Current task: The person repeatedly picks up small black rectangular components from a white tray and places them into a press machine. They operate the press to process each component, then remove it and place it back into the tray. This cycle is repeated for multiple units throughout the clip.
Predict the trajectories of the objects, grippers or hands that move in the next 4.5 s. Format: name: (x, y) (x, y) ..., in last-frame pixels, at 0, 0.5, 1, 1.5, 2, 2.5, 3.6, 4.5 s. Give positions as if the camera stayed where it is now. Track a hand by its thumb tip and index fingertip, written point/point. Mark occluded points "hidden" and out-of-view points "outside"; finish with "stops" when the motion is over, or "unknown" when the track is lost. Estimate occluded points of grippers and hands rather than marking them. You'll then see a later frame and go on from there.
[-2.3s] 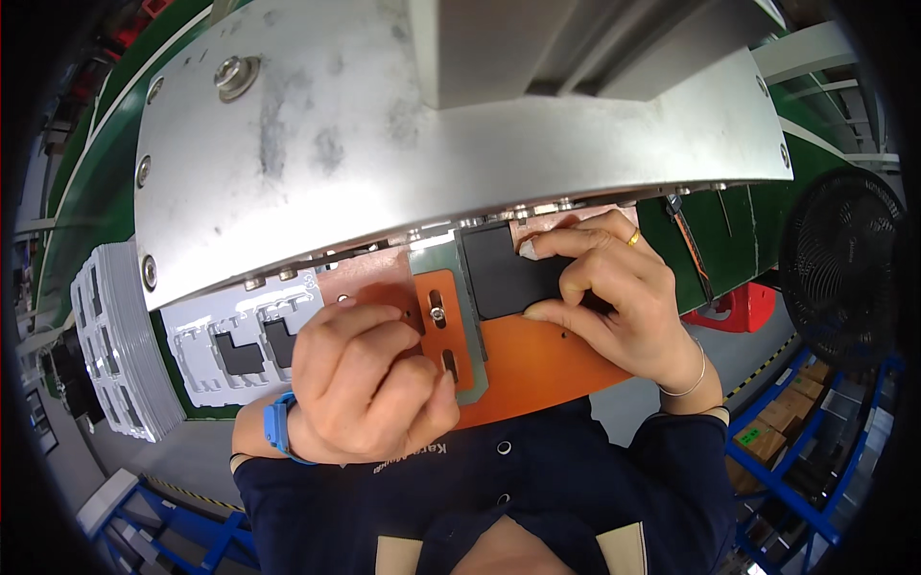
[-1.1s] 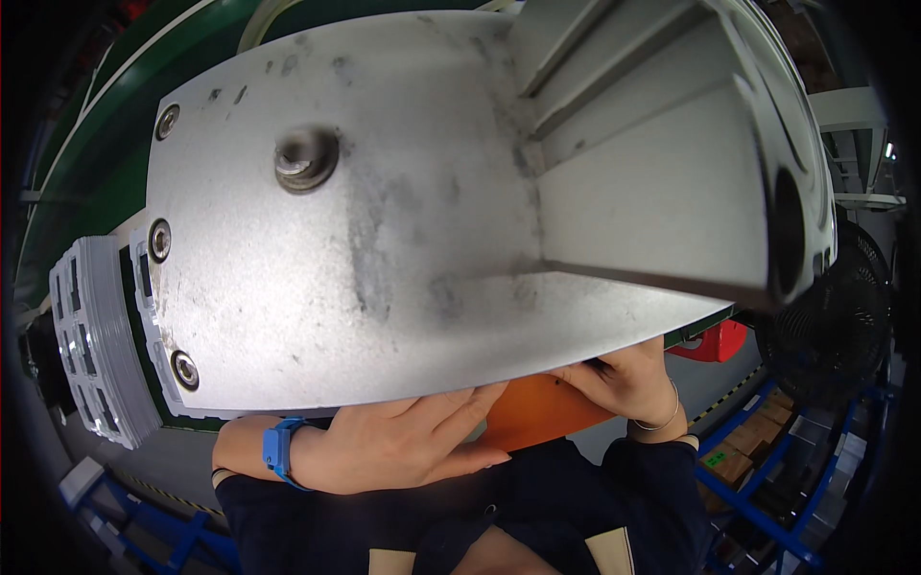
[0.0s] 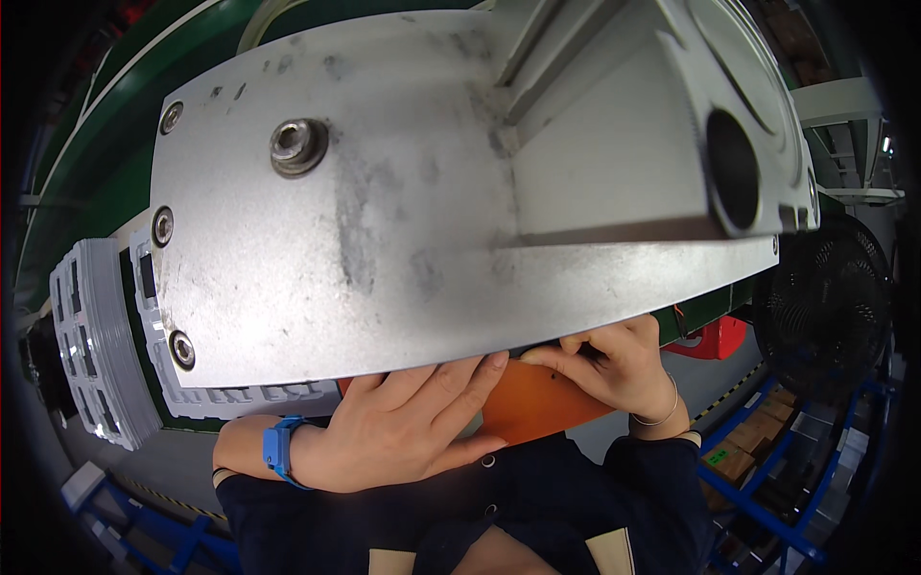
black L-shaped component: (527, 348) (520, 340) (510, 317) (523, 326) (513, 313) (546, 369) (434, 352) (435, 361)
digital caliper: (677, 292) (677, 292) (677, 292) (677, 292) (677, 292) (677, 292) (685, 251) (594, 406)
left hand: (494, 445)/(493, 357) (463, 429)/(465, 377) (434, 407)/(448, 380) (479, 423)/(489, 355) (472, 414)/(489, 354) (463, 403)/(482, 367) (480, 376)/(485, 356) (476, 394)/(474, 366)
right hand: (529, 361)/(562, 351) (532, 360)/(572, 350) (530, 353)/(579, 343) (530, 357)/(579, 350) (531, 353)/(580, 346) (566, 379)/(597, 381) (687, 286)/(706, 259) (604, 378)/(648, 346)

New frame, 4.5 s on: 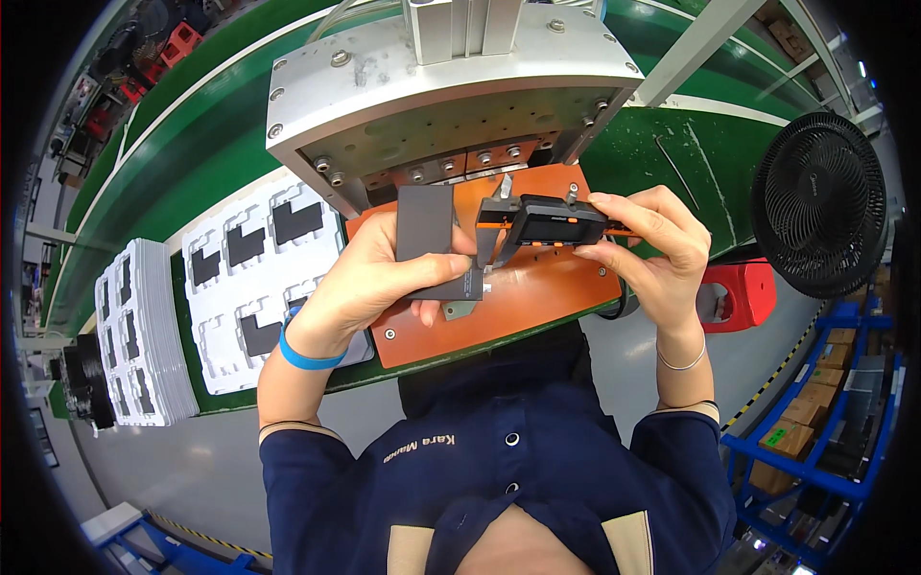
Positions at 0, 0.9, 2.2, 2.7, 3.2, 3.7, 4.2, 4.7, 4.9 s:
black L-shaped component: (429, 241) (429, 240) (427, 239) (428, 239) (428, 238) (430, 237) (412, 249) (222, 344) (228, 343)
digital caliper: (544, 223) (548, 231) (545, 242) (543, 243) (542, 243) (545, 239) (687, 192) (635, 163) (632, 167)
left hand: (463, 262)/(463, 251) (462, 260)/(467, 251) (460, 256)/(462, 247) (460, 259)/(464, 249) (459, 259)/(462, 246) (461, 258)/(463, 245) (430, 273)/(445, 253) (222, 360)/(209, 329) (232, 365)/(217, 335)

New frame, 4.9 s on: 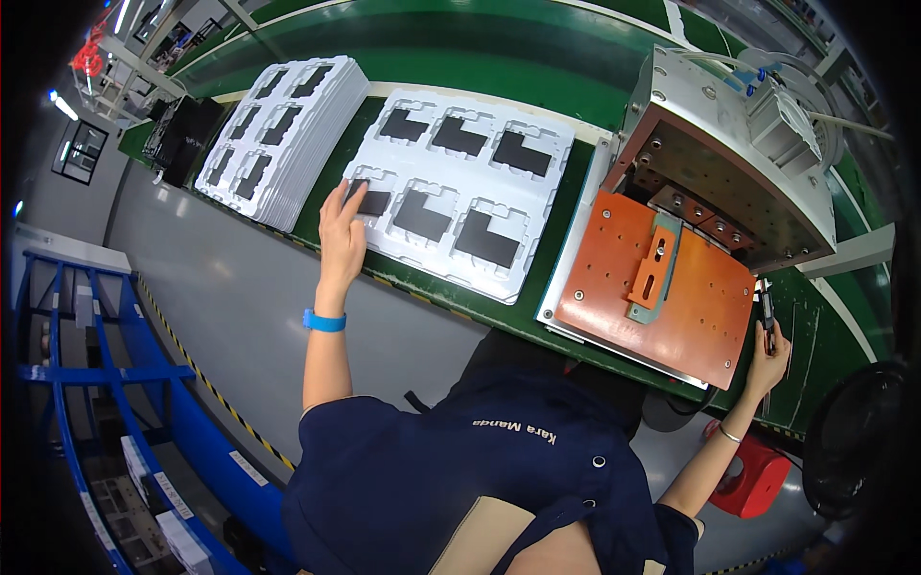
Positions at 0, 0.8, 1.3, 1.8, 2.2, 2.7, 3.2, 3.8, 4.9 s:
black L-shaped component: (368, 200) (365, 203) (365, 203) (359, 178) (254, 161) (254, 175) stops
white tray of black components: (445, 178) (445, 178) (445, 177) (448, 153) (305, 98) (261, 123) stops
left hand: (357, 219)/(365, 186) (364, 195)/(346, 178) (352, 182)/(341, 182) (337, 138)/(347, 134) (226, 155)/(238, 145) (231, 183)/(237, 203) (235, 183)/(231, 189) (249, 179)/(226, 188) (281, 224)/(253, 189)

